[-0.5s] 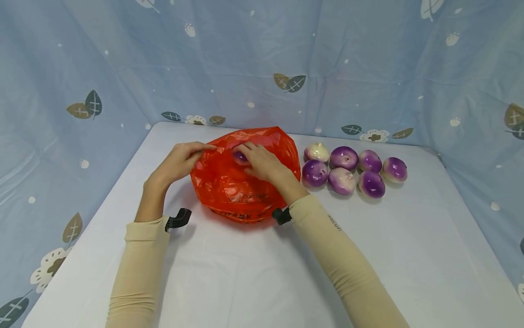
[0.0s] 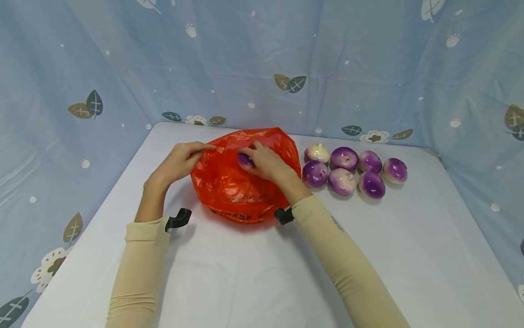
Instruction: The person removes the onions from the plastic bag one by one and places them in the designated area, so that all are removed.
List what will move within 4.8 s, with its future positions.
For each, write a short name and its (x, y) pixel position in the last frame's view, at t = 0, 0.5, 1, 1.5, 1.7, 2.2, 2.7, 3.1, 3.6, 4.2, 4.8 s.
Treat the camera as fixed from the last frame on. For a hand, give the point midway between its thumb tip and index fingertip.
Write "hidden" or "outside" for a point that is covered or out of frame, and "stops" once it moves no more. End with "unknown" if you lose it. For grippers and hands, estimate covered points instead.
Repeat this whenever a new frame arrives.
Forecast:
purple onion: (248, 159) (250, 160) (252, 161) (256, 160) (259, 158) (271, 153) (289, 153) (306, 156) (321, 158) (344, 157) (368, 158)
right hand: (238, 160) (241, 161) (242, 162) (247, 160) (250, 158) (264, 154) (283, 154) (301, 156) (320, 160) (343, 157) (368, 156)

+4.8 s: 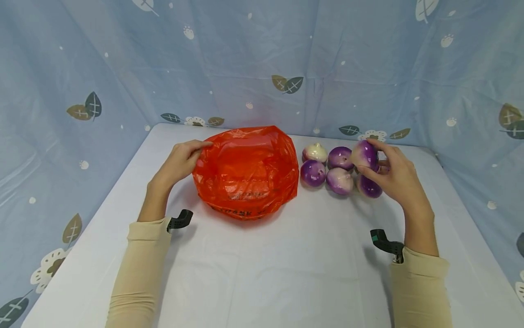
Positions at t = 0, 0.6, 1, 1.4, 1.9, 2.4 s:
purple onion: (364, 157) (389, 163) (396, 168) (398, 175) (399, 183) (397, 189)
right hand: (365, 155) (390, 162) (397, 166) (401, 174) (400, 183) (396, 188)

